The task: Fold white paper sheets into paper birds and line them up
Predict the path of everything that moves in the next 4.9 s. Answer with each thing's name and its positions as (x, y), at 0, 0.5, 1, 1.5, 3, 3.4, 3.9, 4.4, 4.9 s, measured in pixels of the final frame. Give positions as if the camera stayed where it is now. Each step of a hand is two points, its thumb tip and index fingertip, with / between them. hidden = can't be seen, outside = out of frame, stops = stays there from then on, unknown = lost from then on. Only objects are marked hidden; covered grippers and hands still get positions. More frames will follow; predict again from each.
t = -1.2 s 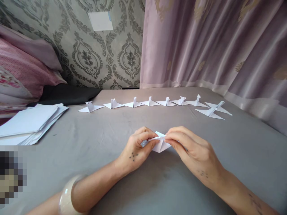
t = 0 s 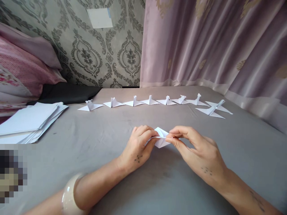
partly folded white paper bird: (161, 137) (155, 127) (156, 131) (158, 134) (159, 144) (161, 143) (159, 146) stops
left hand: (156, 138)/(159, 139) (152, 128)/(151, 131) (157, 133)/(158, 132) (158, 134)/(159, 134) (163, 143)/(165, 143) (164, 143)/(166, 142) (166, 142)/(166, 146) stops
right hand: (171, 138)/(172, 135) (187, 126)/(191, 120) (160, 145)/(160, 135) (166, 137)/(165, 138) (166, 143)/(164, 144) (167, 140)/(168, 144) (166, 141)/(171, 147) (167, 139)/(169, 143) (169, 137)/(171, 141)

